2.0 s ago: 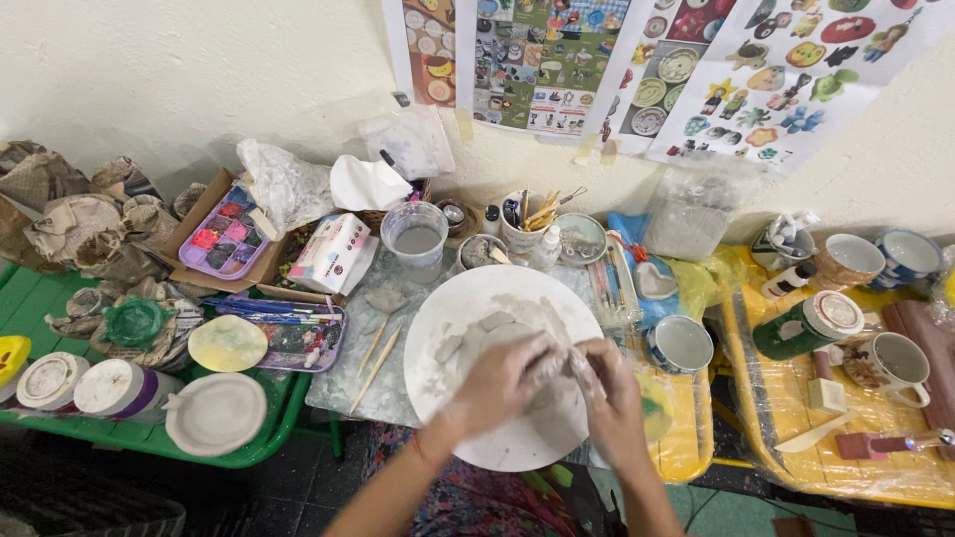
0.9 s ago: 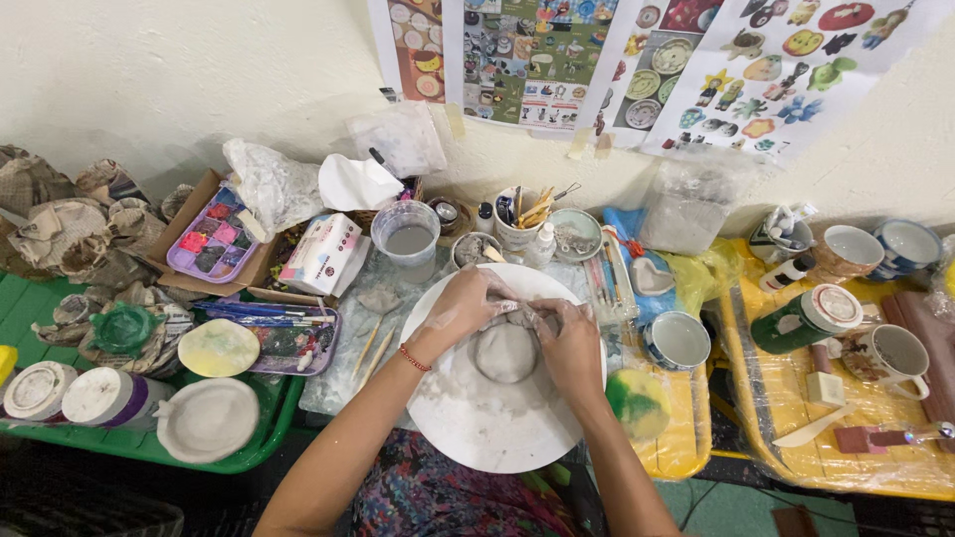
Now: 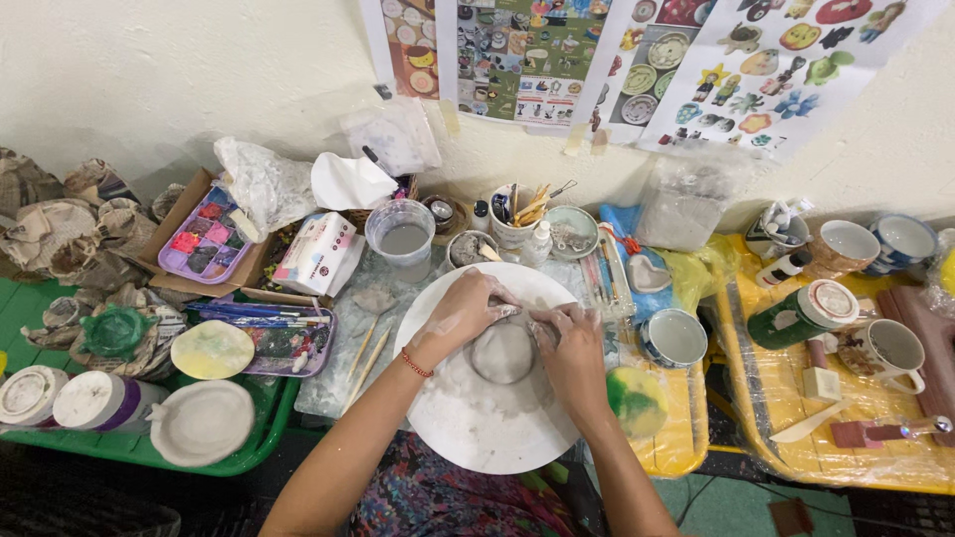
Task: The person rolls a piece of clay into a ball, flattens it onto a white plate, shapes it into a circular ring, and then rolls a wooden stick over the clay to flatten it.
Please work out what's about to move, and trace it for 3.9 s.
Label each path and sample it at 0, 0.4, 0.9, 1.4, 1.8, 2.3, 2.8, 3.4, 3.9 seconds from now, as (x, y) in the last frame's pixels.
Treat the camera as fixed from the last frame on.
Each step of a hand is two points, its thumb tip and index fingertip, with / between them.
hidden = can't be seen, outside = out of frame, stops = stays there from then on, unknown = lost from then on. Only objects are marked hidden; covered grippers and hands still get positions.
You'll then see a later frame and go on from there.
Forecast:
left hand: (515, 312)/(514, 305) (498, 321)/(509, 312) (500, 332)/(521, 314) (484, 385)/(493, 334) (454, 376)/(445, 325) (453, 383)/(427, 334) (468, 392)/(438, 343) (477, 399)/(440, 351) (470, 393)/(436, 346)
right hand: (539, 332)/(536, 316) (546, 352)/(534, 326) (547, 362)/(537, 320) (521, 381)/(518, 334) (491, 400)/(498, 342) (484, 401)/(482, 352) (479, 392)/(484, 340) (496, 382)/(508, 330) (492, 394)/(500, 340)

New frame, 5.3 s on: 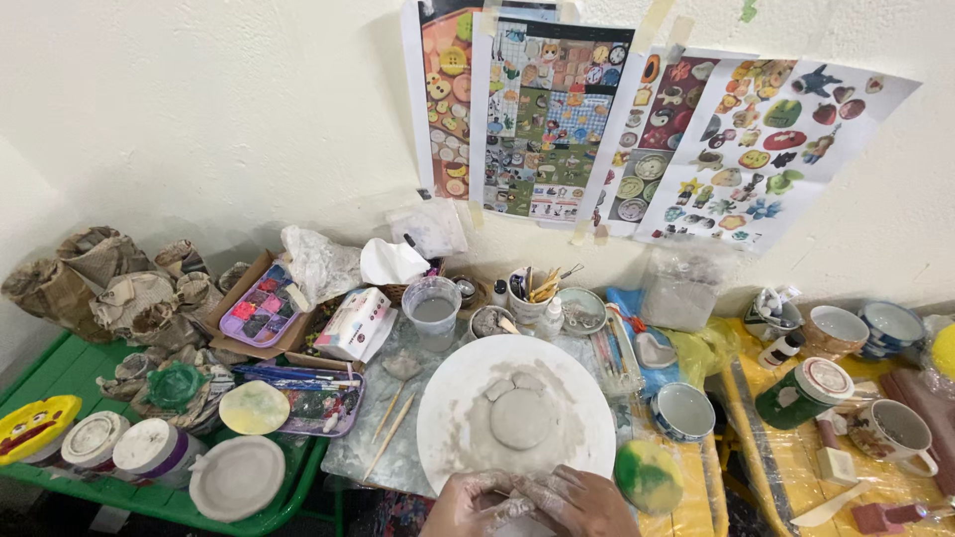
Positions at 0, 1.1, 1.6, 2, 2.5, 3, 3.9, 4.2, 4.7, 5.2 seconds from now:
small gray clay piece: (518, 495) (522, 502) (526, 495) (519, 491) (517, 485) (520, 460) (517, 456) (514, 454) stops
left hand: (518, 506)/(527, 491) (520, 520)/(521, 502) (515, 505)/(515, 494) (515, 510)/(515, 492) (506, 494)/(506, 483) (504, 473)/(500, 451) (499, 470)/(487, 437) (511, 514)/(510, 467) (510, 511)/(511, 449) (502, 469)/(487, 377)
right hand: (535, 510)/(524, 477) (549, 523)/(548, 509) (550, 514)/(548, 507) (540, 516)/(537, 497) (538, 502)/(533, 488) (540, 473)/(540, 458) (533, 475)/(541, 450) (531, 511)/(522, 461) (554, 494)/(536, 446) (546, 472)/(546, 377)

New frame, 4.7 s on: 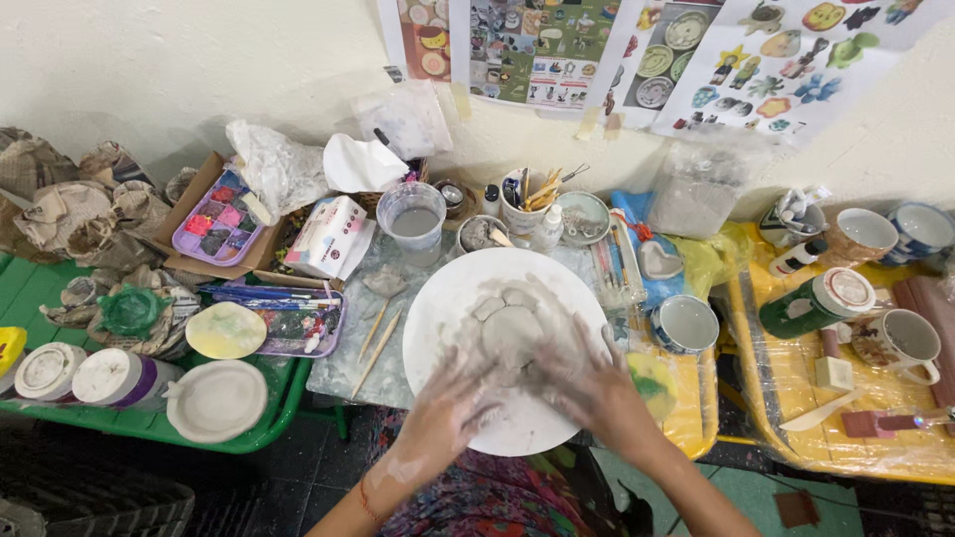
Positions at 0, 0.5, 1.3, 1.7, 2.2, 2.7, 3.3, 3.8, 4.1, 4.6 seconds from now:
left hand: (504, 416)/(505, 358) (496, 377)/(480, 283) (489, 374)/(471, 277) (486, 374)/(474, 277) (516, 365)/(479, 273) (525, 368)/(489, 279) (520, 363)/(484, 272) (501, 351)/(491, 272) (456, 331)/(452, 281) (391, 298)/(384, 262)
right hand: (550, 400)/(532, 355) (542, 379)/(547, 282) (548, 375)/(546, 360) (542, 381)/(536, 366) (542, 376)/(553, 324) (561, 355)/(569, 319) (559, 365)/(560, 341) (563, 372)/(569, 342) (621, 370)/(627, 354) (614, 372)/(613, 361)

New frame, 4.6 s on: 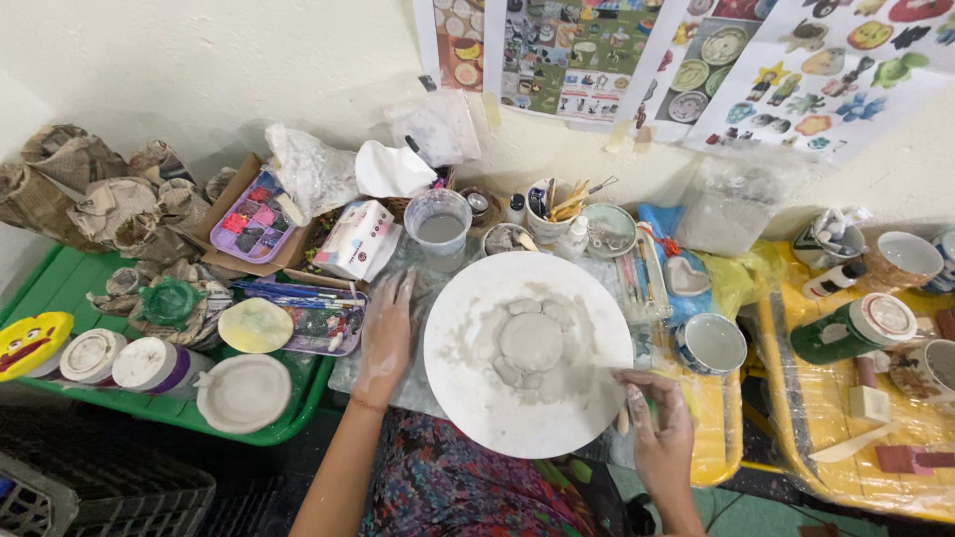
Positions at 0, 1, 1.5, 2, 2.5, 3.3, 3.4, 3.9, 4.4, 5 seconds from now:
small gray clay piece: hidden hidden hidden (548, 326) (566, 351) (547, 377) (547, 377) (556, 383) (544, 394) (553, 404)
rough gray clay lump: (398, 288) (453, 299) (451, 318) (406, 301) (409, 296) (413, 287) stops
left hand: (413, 308)/(408, 272) (442, 286)/(453, 265) (444, 313)/(449, 276) (405, 292)/(405, 293) (415, 274)/(398, 252) (532, 376)/(544, 362) (533, 376)/(541, 364) (536, 370)/(541, 330) (546, 373)/(568, 374) (546, 395)/(565, 401)
right hand: (632, 391)/(632, 379) (476, 309)/(482, 275) (475, 338)/(473, 317) (543, 322)/(538, 314) (572, 343)/(554, 336) (548, 398)/(562, 373) (541, 397)/(572, 371) (570, 383)/(573, 366) (552, 399)/(549, 335) (556, 415)/(551, 364)

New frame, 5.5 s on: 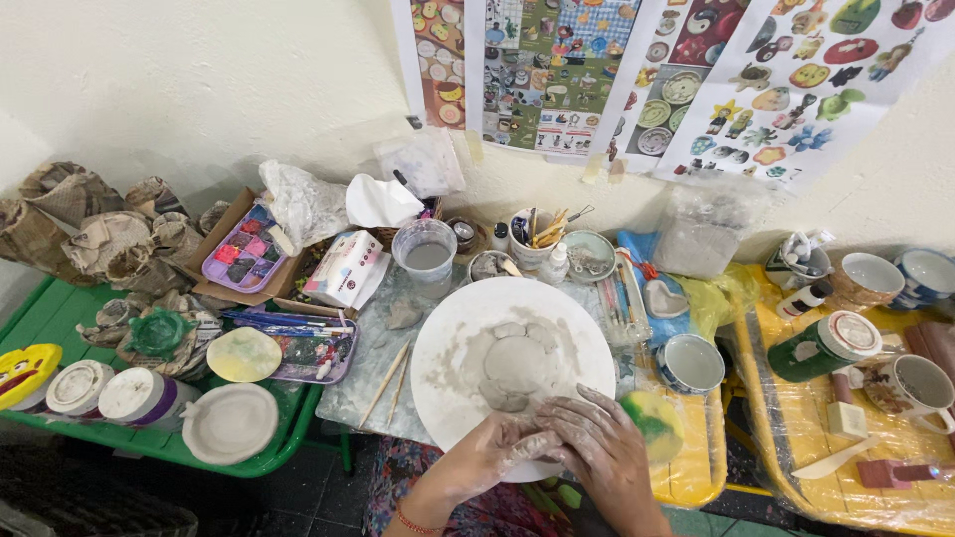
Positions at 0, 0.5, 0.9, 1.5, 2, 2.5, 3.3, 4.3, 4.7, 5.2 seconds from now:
small gray clay piece: (543, 433) (546, 440) (543, 437) (544, 438) (540, 434) (538, 426) (537, 400) (534, 410) (537, 399) hidden
left hand: (549, 443)/(567, 442) (545, 456)/(561, 441) (550, 455)/(563, 451) (558, 459)/(560, 438) (539, 449)/(538, 414) (532, 443)/(528, 425) (530, 408)/(509, 356) (522, 400)/(497, 347) (490, 397)/(491, 349) (483, 397)/(473, 345)
right hand: (545, 450)/(548, 415) (552, 462)/(551, 427) (555, 459)/(554, 424) (564, 455)/(558, 428) (561, 450)/(554, 431) (561, 445)/(559, 418) (557, 404)/(553, 392) (535, 444)/(547, 392) (544, 440)/(557, 383) (524, 431)/(549, 378)

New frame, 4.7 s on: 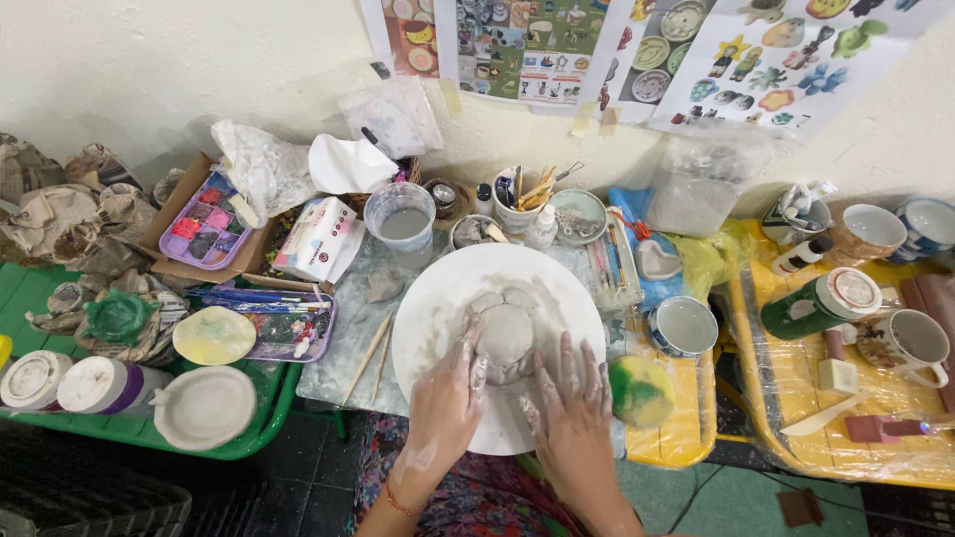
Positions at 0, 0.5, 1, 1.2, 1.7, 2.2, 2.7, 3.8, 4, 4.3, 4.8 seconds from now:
round gray clay disc: (504, 333) (504, 333) (504, 333) (485, 324) stops
small gray clay piece: (521, 371) hidden hidden hidden hidden hidden hidden (484, 360) stops
wooden stick: (366, 358) (366, 358) (366, 358) (366, 358) (366, 358) (366, 358) (375, 323) (495, 340) (489, 339) (486, 323) (486, 329)
left hand: (472, 371)/(471, 320) (465, 370)/(452, 316) (450, 341)/(425, 296) (447, 353)/(421, 299) (448, 365)/(425, 309) (443, 367)/(416, 309) (402, 347)/(389, 320) (463, 369)/(466, 331) (470, 385)/(454, 325) (471, 379)/(450, 312) (468, 382)/(452, 321)
right hand: (530, 411)/(542, 352) (508, 403)/(533, 348) (485, 292)/(514, 236) (444, 275)/(478, 215) (444, 297)/(459, 236) (453, 305)/(464, 243) (450, 313)/(470, 248) (531, 356)/(523, 329) (516, 368)/(511, 321) (506, 356)/(506, 291) (512, 361)/(507, 302)

